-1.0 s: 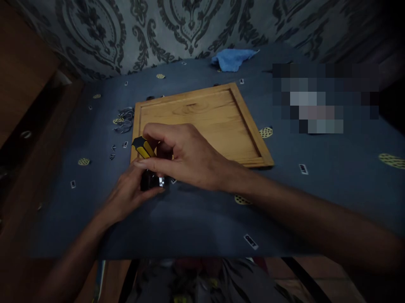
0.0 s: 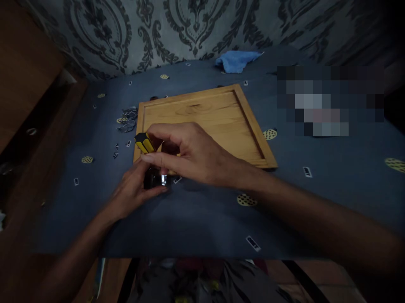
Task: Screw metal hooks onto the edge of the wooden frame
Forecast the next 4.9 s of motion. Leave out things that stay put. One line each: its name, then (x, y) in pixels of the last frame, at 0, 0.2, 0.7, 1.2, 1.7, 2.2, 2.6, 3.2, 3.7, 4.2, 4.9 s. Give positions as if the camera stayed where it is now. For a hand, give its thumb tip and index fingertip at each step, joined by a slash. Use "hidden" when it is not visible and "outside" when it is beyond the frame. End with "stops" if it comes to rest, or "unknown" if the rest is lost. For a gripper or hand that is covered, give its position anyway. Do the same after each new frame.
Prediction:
yellow and black screwdriver: (146, 146) (148, 148) (148, 150) (154, 141) (151, 145) (147, 152) (144, 153) (147, 152) (155, 138) (154, 144) (149, 154)
left hand: (166, 183)/(162, 161) (167, 183)/(161, 165) (166, 183)/(161, 164) (168, 183)/(161, 170) (167, 183)/(161, 162) (167, 184)/(160, 169) (166, 184)/(160, 165) (167, 183)/(160, 164) (168, 184)/(160, 165) (167, 184)/(160, 170) (166, 184)/(160, 166)
right hand: (140, 156)/(160, 158) (137, 156)/(159, 152) (136, 158)/(160, 154) (141, 149)/(163, 146) (140, 154)/(155, 148) (138, 163)/(155, 160) (142, 162)/(155, 167) (143, 161)/(153, 159) (138, 145)/(165, 148) (141, 149)/(168, 149) (148, 163)/(153, 165)

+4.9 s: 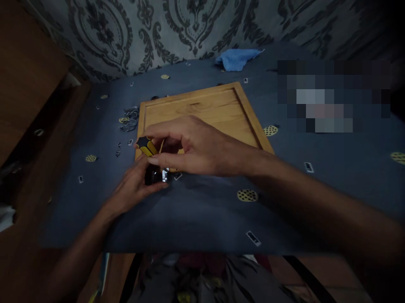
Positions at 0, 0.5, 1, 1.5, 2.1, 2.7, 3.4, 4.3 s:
yellow and black screwdriver: (149, 149) (151, 145) (160, 126) (155, 137) (153, 143) (155, 148) (158, 135) (155, 139)
right hand: (148, 158)/(153, 159) (148, 156)/(157, 157) (140, 133)/(167, 135) (143, 143)/(164, 143) (150, 153)/(159, 154) (151, 156)/(162, 160) (143, 140)/(170, 139) (143, 145)/(172, 145)

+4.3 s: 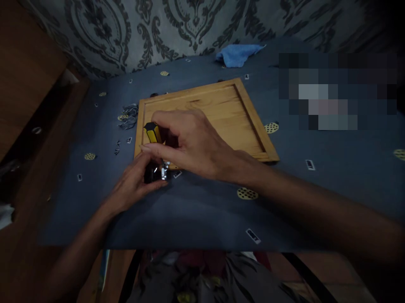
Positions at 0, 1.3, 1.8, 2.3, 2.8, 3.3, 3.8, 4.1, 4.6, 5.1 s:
yellow and black screwdriver: (154, 136) (154, 135) (153, 140) (154, 141) (151, 141) (156, 131) (155, 136) (152, 141) (147, 149) (146, 149)
right hand: (141, 142)/(171, 142) (142, 142)/(169, 139) (142, 148)/(163, 145) (146, 149)/(163, 150) (144, 149)/(156, 150) (141, 137)/(165, 135) (141, 141)/(166, 140) (139, 149)/(158, 146) (130, 164)/(153, 150) (128, 164)/(146, 153)

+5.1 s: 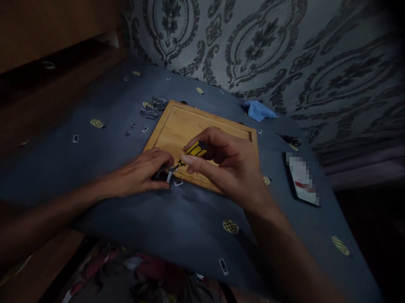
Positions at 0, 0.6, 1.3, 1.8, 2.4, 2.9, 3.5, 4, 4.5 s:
yellow and black screwdriver: (193, 151) (200, 146) (194, 150) (193, 150) (201, 142) (195, 144) (196, 153) (194, 152) (202, 143)
right hand: (176, 158)/(183, 154) (181, 147)/(194, 150) (181, 157)/(182, 153) (179, 159)/(187, 163) (182, 145)/(203, 158) (175, 150)/(196, 158) (182, 160)/(185, 163) (179, 161)/(179, 157) (184, 146)/(201, 154)

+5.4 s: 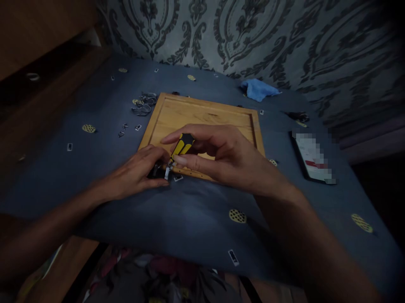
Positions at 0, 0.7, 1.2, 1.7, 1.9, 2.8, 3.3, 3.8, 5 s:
yellow and black screwdriver: (182, 148) (184, 146) (189, 134) (183, 140) (183, 142) (182, 145) (190, 135) (185, 138) (181, 148)
right hand: (167, 158)/(164, 152) (161, 156)/(179, 159) (165, 139)/(193, 147) (159, 148)/(184, 152) (166, 154)/(169, 144) (162, 156)/(182, 155) (171, 139)/(195, 146) (165, 143)/(190, 150) (162, 156)/(190, 162)

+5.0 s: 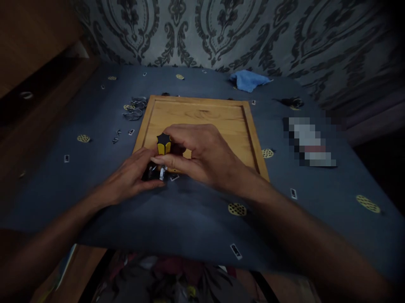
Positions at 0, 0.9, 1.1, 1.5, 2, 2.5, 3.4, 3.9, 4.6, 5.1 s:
yellow and black screwdriver: (164, 148) (170, 137) (169, 139) (203, 123) (208, 165) (199, 162) (174, 143) (165, 134) (208, 119) (189, 126)
right hand: (145, 158)/(176, 161) (150, 145)/(174, 152) (149, 146)/(172, 153) (183, 126)/(186, 130) (196, 174)/(189, 165) (190, 168)/(184, 161) (160, 148)/(154, 146) (133, 111)/(159, 157) unknown

